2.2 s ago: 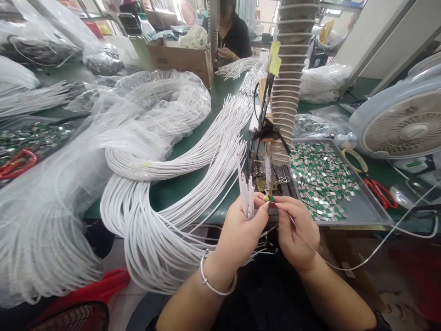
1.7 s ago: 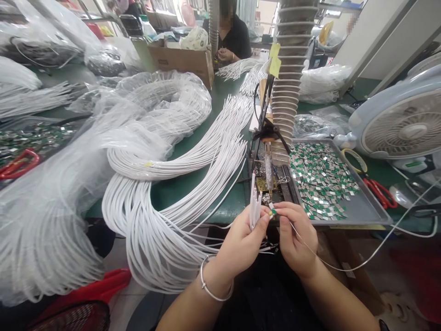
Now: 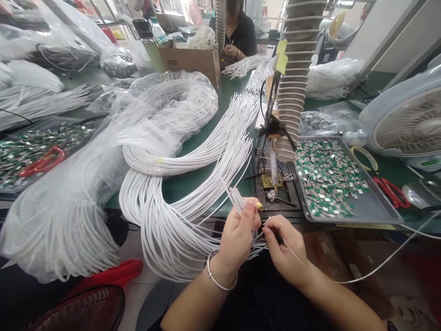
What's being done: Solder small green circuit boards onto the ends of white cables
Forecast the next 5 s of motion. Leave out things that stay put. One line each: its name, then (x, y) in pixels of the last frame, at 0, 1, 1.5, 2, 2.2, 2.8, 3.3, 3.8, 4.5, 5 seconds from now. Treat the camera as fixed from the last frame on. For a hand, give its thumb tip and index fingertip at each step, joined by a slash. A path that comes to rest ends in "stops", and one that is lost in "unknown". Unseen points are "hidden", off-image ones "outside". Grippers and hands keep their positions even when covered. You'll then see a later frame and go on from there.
bunch of white cables: (238, 202) (247, 213) (253, 212) (254, 211) (254, 212) (255, 211) (251, 205) (254, 201) (256, 194) (256, 193)
solder wire: (358, 279) (398, 251) (398, 276) (372, 276) (370, 276) (367, 273) (357, 287) (364, 274) (353, 260) (355, 263)
small green circuit board: hidden (314, 190) (310, 194) (280, 211) (279, 213) (277, 213) (275, 207) (276, 202) (278, 196) (279, 195)
left hand: (254, 201)/(259, 208) (267, 213)/(269, 220) (270, 213)/(270, 231) (275, 214)/(273, 221) (274, 215)/(272, 222) (273, 214)/(271, 222) (271, 209)/(267, 217) (272, 204)/(270, 213) (275, 199)/(273, 205) (274, 198)/(273, 202)
right hand: (268, 229)/(264, 234) (312, 191)/(308, 190) (315, 198)/(310, 195) (288, 213)/(283, 216) (286, 215)/(281, 216) (285, 216)/(279, 215) (281, 249)/(267, 239) (292, 224)/(283, 216) (288, 214)/(280, 206) (289, 212)/(280, 205)

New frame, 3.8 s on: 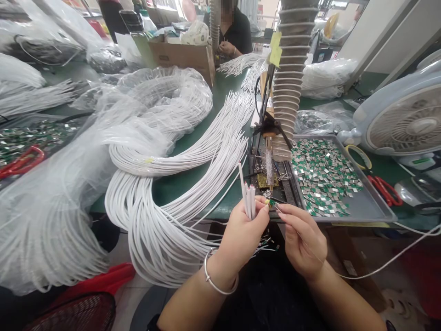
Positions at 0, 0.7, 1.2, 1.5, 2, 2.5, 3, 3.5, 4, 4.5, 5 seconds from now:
bunch of white cables: (249, 202) (251, 194) (252, 194) (251, 195) (253, 202) (250, 205) (252, 198) (252, 193) (252, 193) (252, 200) (254, 197)
solder wire: (362, 277) (351, 262) (352, 265) (349, 258) (355, 266) (355, 260) (352, 255) (350, 253) (349, 250) (351, 251) (350, 246)
small green circuit board: (272, 203) (274, 197) (275, 196) (275, 197) (275, 204) (275, 207) (271, 198) stops
left hand: (268, 205)/(265, 214) (271, 200)/(269, 206) (269, 199)/(269, 203) (270, 199)/(269, 205) (271, 205)/(270, 213) (272, 211)/(272, 217) (269, 204)/(269, 213) (270, 200)/(269, 206) (269, 200)/(269, 205) (268, 204)/(267, 210) (269, 202)/(270, 207)
right hand: (288, 226)/(279, 218) (285, 215)/(276, 207) (285, 213)/(276, 206) (284, 215)/(275, 205) (290, 214)/(281, 203) (283, 211)/(276, 207) (288, 214)/(280, 207) (284, 211)/(275, 206) (283, 210)/(274, 204) (283, 215)/(274, 210) (284, 210)/(276, 207)

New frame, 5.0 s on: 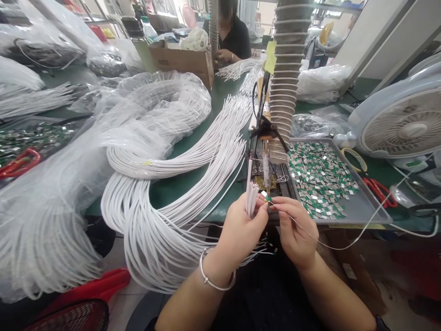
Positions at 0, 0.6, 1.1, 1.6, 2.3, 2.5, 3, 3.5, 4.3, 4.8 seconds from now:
bunch of white cables: (252, 200) (250, 197) (250, 200) (249, 219) (241, 212) (243, 212) (246, 215) (252, 216) (253, 217) (249, 211)
solder wire: (346, 247) (345, 248) (346, 247) (360, 273) (382, 239) (383, 241) (377, 271) (361, 267) (356, 265) (361, 282)
small green circuit board: (267, 198) (267, 195) (265, 198) (274, 217) (289, 225) (289, 226) (294, 244) hidden hidden hidden
small green circuit board: hidden hidden hidden hidden (311, 188) (313, 186) (297, 209) (274, 212) (274, 214) (268, 211)
left hand: (266, 205)/(268, 210) (266, 203)/(267, 208) (265, 205)/(265, 209) (263, 217)/(268, 228) (257, 212)/(257, 213) (258, 210)/(257, 213) (264, 214)/(262, 216) (269, 213)/(266, 217) (271, 217)/(269, 215) (264, 211)/(264, 209)
right hand: (281, 213)/(273, 209) (280, 210)/(271, 206) (280, 213)/(271, 209) (290, 228)/(281, 223) (313, 191)/(312, 192) (316, 190)/(311, 188) (303, 207)/(298, 206) (282, 214)/(277, 216) (280, 215)/(276, 218) (292, 221)/(286, 203)

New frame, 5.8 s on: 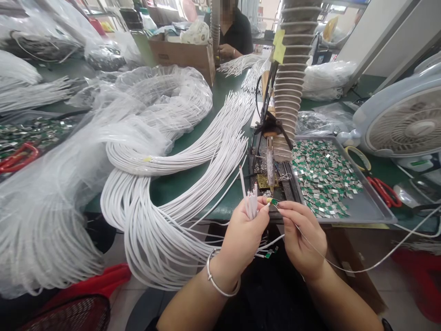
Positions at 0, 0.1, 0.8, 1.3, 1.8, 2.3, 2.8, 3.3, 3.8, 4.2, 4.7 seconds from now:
solder wire: (358, 271) (355, 263) (352, 261) (354, 263) (353, 263) (352, 261) (352, 262) (351, 261) (358, 268) (364, 277) (355, 253)
right hand: (286, 219)/(278, 213) (286, 218)/(277, 211) (284, 213)/(277, 205) (285, 213)/(277, 205) (284, 212)/(276, 204) (282, 212)/(275, 204) (282, 211)/(275, 203) (287, 214)/(279, 205) (280, 212)/(275, 212) (287, 216)/(287, 199) (287, 213)/(279, 208)

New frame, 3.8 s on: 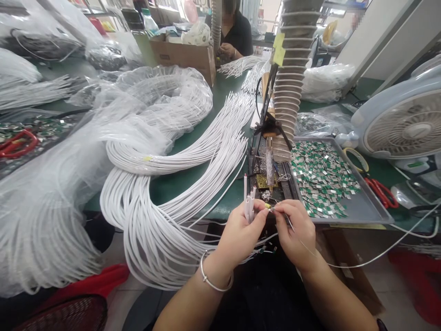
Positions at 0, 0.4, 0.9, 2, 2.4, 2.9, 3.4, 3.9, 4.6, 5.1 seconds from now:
bunch of white cables: (249, 208) (251, 206) (251, 201) (249, 197) (248, 202) (248, 218) (243, 214) (245, 205) (247, 204) (252, 208)
solder wire: (355, 267) (361, 276) (352, 252) (351, 253) (350, 256) (360, 272) (398, 258) (387, 237) (382, 279) (363, 272)
small green circuit board: (271, 209) (271, 203) (270, 197) (270, 193) (268, 197) (279, 219) (288, 224) (289, 223) (292, 220) hidden
small green circuit board: hidden hidden hidden hidden hidden hidden hidden (307, 190) (289, 205) (274, 208)
left hand: (266, 210)/(266, 212) (267, 209)/(266, 215) (267, 204)/(266, 209) (266, 201)/(266, 206) (266, 204)/(265, 211) (264, 215)/(272, 226) (259, 215)/(261, 223) (259, 212)/(259, 211) (260, 209)/(262, 211) (268, 211)/(268, 213)
right hand: (279, 212)/(273, 211) (286, 216)/(286, 198) (285, 212)/(278, 207) (283, 206)/(274, 202) (283, 213)/(274, 207) (289, 226)/(280, 219) (320, 194)/(313, 190) (308, 191)/(308, 189) (297, 209)/(292, 207) (281, 214)/(278, 211)

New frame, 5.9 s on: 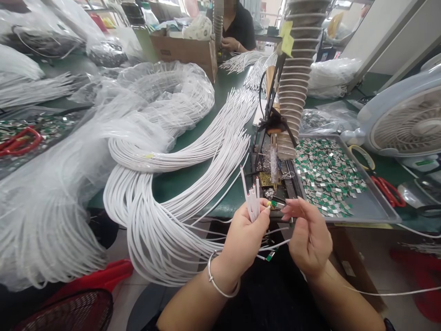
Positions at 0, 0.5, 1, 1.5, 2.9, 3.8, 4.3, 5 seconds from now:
bunch of white cables: (253, 204) (255, 199) (256, 194) (256, 193) (256, 194) (256, 203) (257, 198) (255, 191)
solder wire: (372, 294) (361, 264) (360, 263) (359, 264) (357, 261) (361, 266) (360, 261) (357, 254)
small green circuit board: (274, 204) (276, 199) (278, 195) (279, 194) (279, 195) (277, 206) (274, 198) (274, 192)
left hand: (270, 208)/(270, 208) (274, 203)/(271, 204) (277, 199)/(272, 199) (275, 199)/(272, 198) (276, 199)/(272, 198) (275, 212)/(274, 217) (274, 206)/(272, 211) (272, 199)/(270, 203)
right hand: (298, 220)/(296, 200) (289, 217)/(282, 211) (287, 211)/(280, 203) (288, 209)/(280, 203) (286, 209)/(279, 202) (286, 213)/(278, 205) (290, 214)/(283, 208) (287, 210)/(282, 203)

